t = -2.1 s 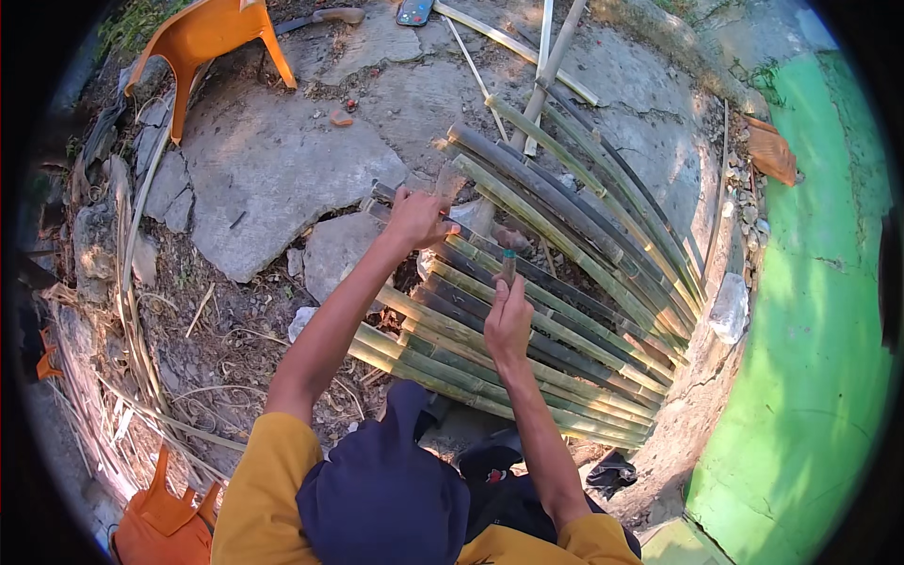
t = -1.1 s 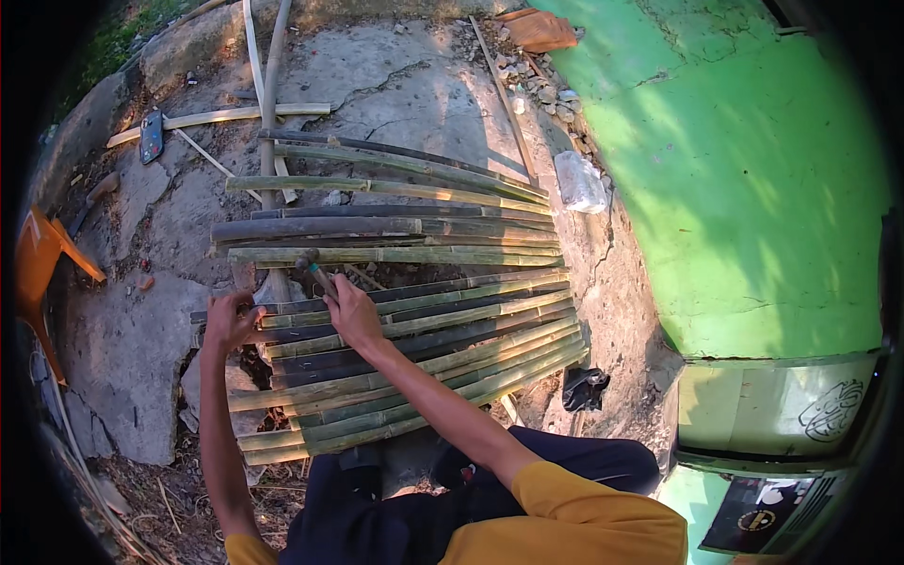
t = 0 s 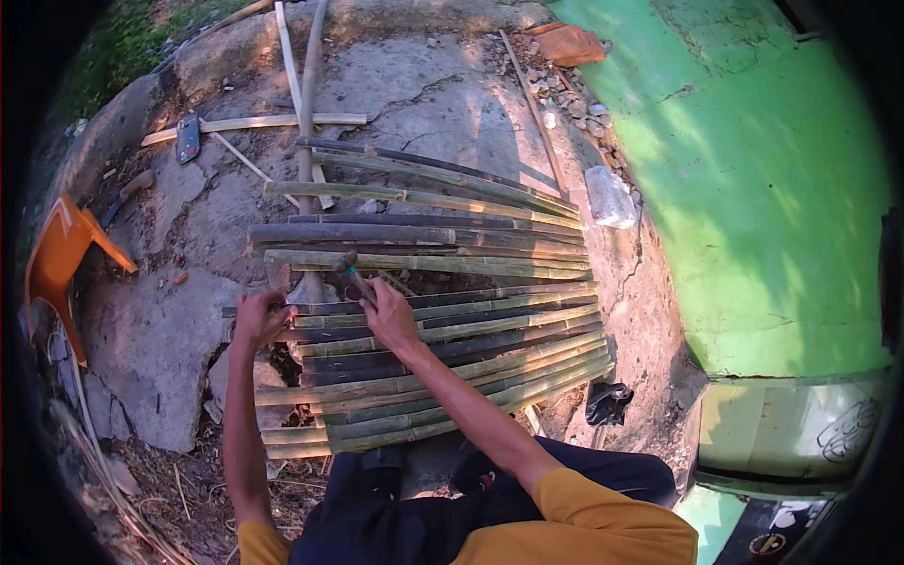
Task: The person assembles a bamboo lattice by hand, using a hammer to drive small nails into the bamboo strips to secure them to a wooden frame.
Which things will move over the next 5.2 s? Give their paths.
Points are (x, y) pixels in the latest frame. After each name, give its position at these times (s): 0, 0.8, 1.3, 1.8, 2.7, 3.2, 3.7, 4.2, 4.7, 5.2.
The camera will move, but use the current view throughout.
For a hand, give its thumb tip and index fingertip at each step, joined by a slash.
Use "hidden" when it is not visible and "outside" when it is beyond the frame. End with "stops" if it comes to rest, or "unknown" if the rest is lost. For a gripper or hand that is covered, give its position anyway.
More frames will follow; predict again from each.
hammer with teal handle: (364, 288) (396, 280) (537, 239) (638, 338) (592, 289) (587, 293) (594, 292) (591, 295) (595, 293) (595, 288)
dark bamboo strip: (424, 299) (451, 297) (431, 291) (431, 291) (435, 285) (435, 284) (445, 286) (443, 291) (440, 294) (444, 284)
left hand: (292, 309)/(282, 304) (310, 300)/(299, 291) (286, 287)/(287, 266) (515, 283)/(506, 269) (511, 287)/(511, 277) (514, 290)/(518, 279) (528, 286)/(529, 279) (537, 288)/(536, 280) (557, 291)/(552, 279) (558, 284)/(551, 274)
right hand: (363, 296)/(371, 282) (389, 290)/(397, 280) (545, 252)/(547, 236) (632, 320)/(638, 318) (582, 272)/(588, 275) (577, 275)/(585, 278) (584, 276)/(593, 278) (583, 277)/(591, 279) (584, 277)/(592, 279) (588, 270)/(592, 273)

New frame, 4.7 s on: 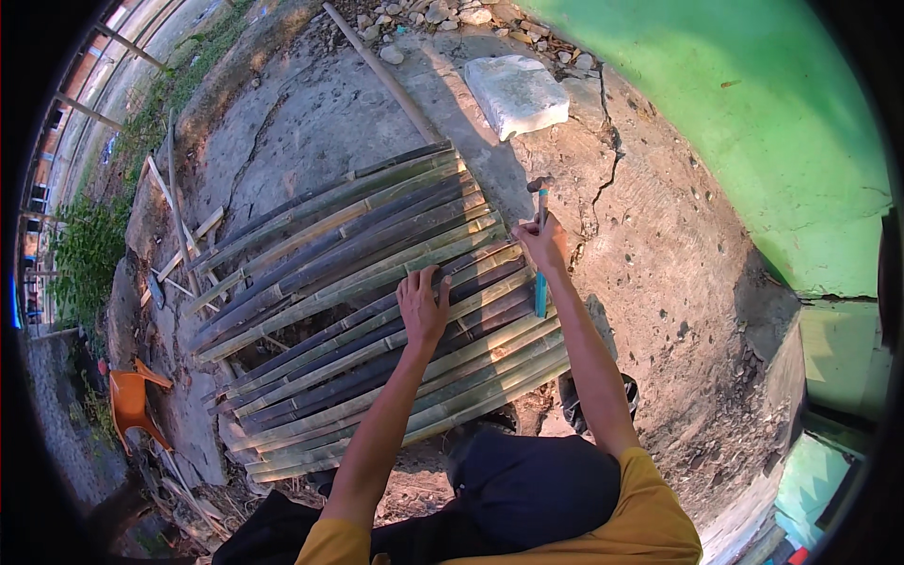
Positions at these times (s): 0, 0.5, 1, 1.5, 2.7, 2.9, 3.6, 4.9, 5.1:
hammer with teal handle: (542, 237) (537, 232) (538, 232) (537, 230) (541, 236) (543, 234) (546, 259) (530, 255) (534, 256)
left hand: (445, 276)/(434, 264) (440, 269)/(429, 258) (441, 270)/(428, 263) (440, 269)/(432, 260) (451, 269)/(444, 262) (455, 266)/(442, 262) (463, 262)/(447, 263) stops
right hand: (513, 224)/(533, 218) (506, 216)/(528, 211) (506, 217)/(530, 213) (508, 217)/(530, 212) (517, 226)/(533, 218) (517, 225)/(533, 217) (541, 244)/(539, 244) (526, 254)/(534, 255) (533, 255)/(541, 256)

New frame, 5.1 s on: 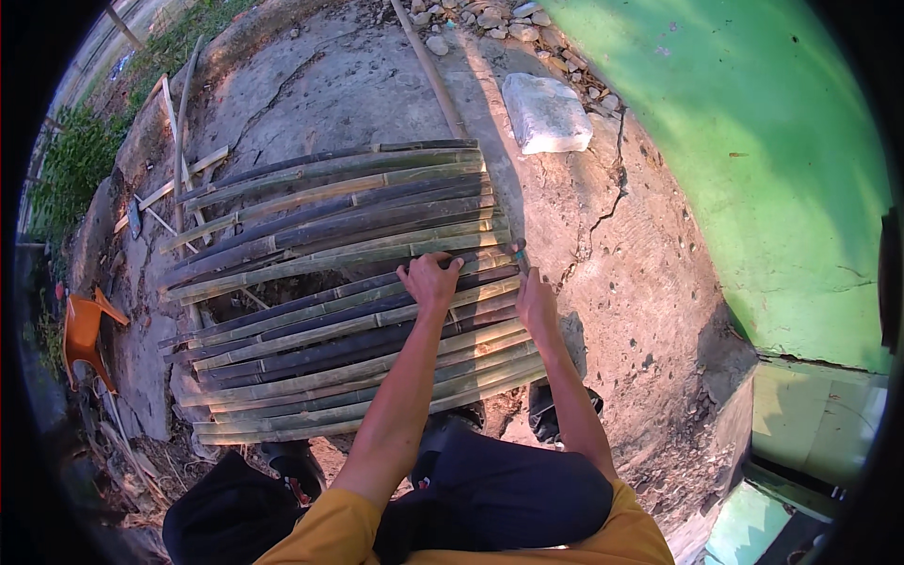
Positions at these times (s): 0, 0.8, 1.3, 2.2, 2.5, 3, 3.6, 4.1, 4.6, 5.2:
hammer with teal handle: (525, 271) (540, 254) (538, 275) (550, 264) (563, 288) (444, 357) (420, 403) (422, 414) (420, 415) (213, 319)
dark bamboo strip: (349, 288) (339, 295) (355, 285) (247, 323) stops
left hand: (459, 260)/(445, 258) (452, 261)/(438, 259) (469, 257)/(457, 255) (197, 297)/(201, 289) (193, 344)/(188, 327) (202, 342)/(198, 335) (244, 315)/(245, 317) (251, 310)/(252, 312) (232, 316)/(230, 306) (208, 344)/(205, 337)
right hand: (526, 270)/(532, 273) (531, 250)/(536, 254) (538, 264)/(545, 268) (543, 262)/(550, 268) (554, 287)/(562, 287) (441, 362)/(449, 356) (416, 410)/(425, 402) (419, 421)/(427, 412) (416, 420)/(427, 415) (208, 334)/(212, 324)

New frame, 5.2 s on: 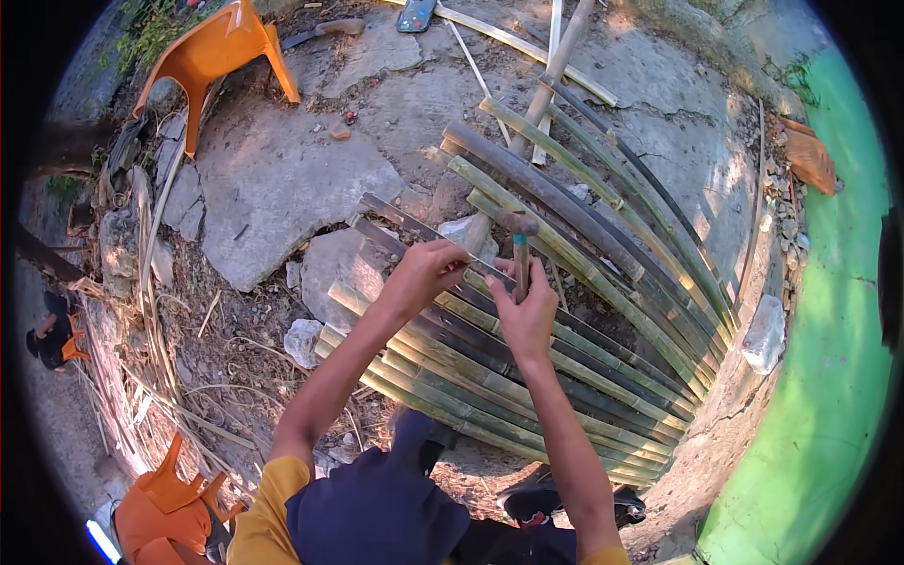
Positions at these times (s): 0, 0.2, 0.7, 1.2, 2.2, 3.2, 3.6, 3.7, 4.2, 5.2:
hammer with teal handle: (521, 271) (498, 259) (502, 261) (511, 262) (516, 260) (508, 260) (514, 287) (507, 300) (501, 309) (496, 304)
left hand: (459, 269)/(463, 259) (456, 270)/(463, 257) (466, 266)/(469, 244) (472, 270)/(470, 228) (461, 253)/(466, 242) (471, 264)/(469, 252) (480, 265)/(468, 259) (480, 265)/(467, 259) (474, 263)/(466, 257) (470, 262)/(465, 258)
right hand: (494, 275)/(512, 272) (475, 259)/(490, 257) (475, 261)/(490, 257) (478, 257)/(499, 257) (481, 256)/(503, 253) (475, 256)/(498, 253) (505, 283)/(506, 279) (503, 302)/(504, 289) (491, 308)/(498, 288) (488, 307)/(494, 300)

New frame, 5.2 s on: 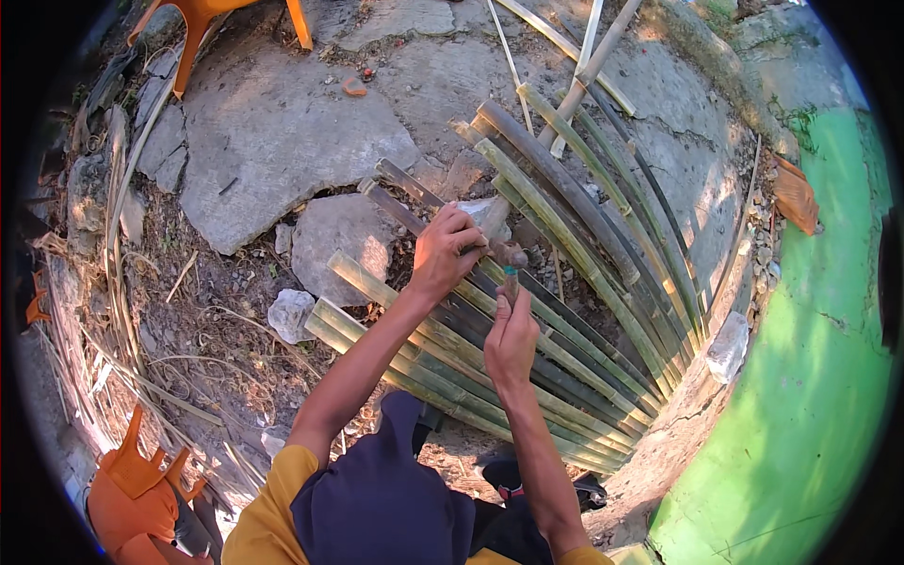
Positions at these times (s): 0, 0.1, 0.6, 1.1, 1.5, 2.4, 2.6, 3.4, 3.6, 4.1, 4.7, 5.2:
hammer with teal handle: (510, 292) (521, 303) (518, 290) (506, 286) (522, 294) (517, 290) (508, 286) (527, 303) (514, 286) (506, 283) (507, 280) (529, 297)
left hand: (484, 245)/(480, 240) (484, 243)/(481, 239) (493, 248)/(481, 240) (485, 244)/(478, 237) (487, 245)/(480, 240) (495, 252)/(488, 239) (490, 249)/(485, 239) (492, 248)/(485, 240) (490, 249)/(482, 241) (489, 248)/(480, 241) (490, 247)/(480, 239) (480, 231)/(482, 207)
right hand: (503, 295)/(507, 288) (503, 293)/(507, 287) (504, 289)/(510, 286) (500, 290)/(507, 289) (507, 290)/(517, 290) (508, 293)/(507, 285) (501, 290)/(501, 283) (507, 294)/(514, 289) (502, 290)/(511, 289) (497, 286)/(506, 286) (502, 286)/(509, 288) (521, 301)/(518, 289)

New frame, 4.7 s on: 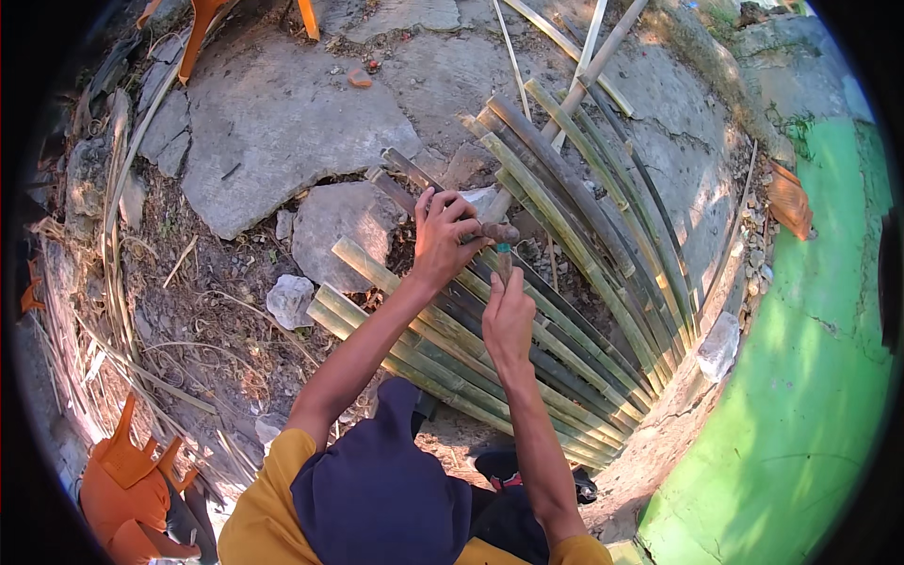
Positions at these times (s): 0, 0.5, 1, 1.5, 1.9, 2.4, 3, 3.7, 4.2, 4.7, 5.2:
hammer with teal handle: (504, 268) (526, 286) (510, 285) (504, 278) (514, 282) (510, 284) (508, 278) (519, 285) (520, 271) (510, 279) (530, 267)
left hand: (488, 236)/(479, 229) (480, 221)/(482, 197) (483, 197)/(468, 189) (479, 197)/(468, 193) (466, 214)/(461, 192) (482, 238)/(483, 224) (482, 236)/(482, 228) (479, 241)/(480, 225) (464, 274)/(452, 226) (483, 300)/(475, 247) (487, 252)/(478, 197)
right hand: (499, 274)/(506, 277) (518, 290)/(515, 278) (501, 286)/(504, 272) (499, 282)/(503, 269) (506, 286)/(509, 273) (502, 290)/(507, 273) (501, 287)/(506, 273) (509, 285)/(509, 280) (515, 282)/(519, 267) (502, 286)/(510, 268) (524, 274)/(522, 263)

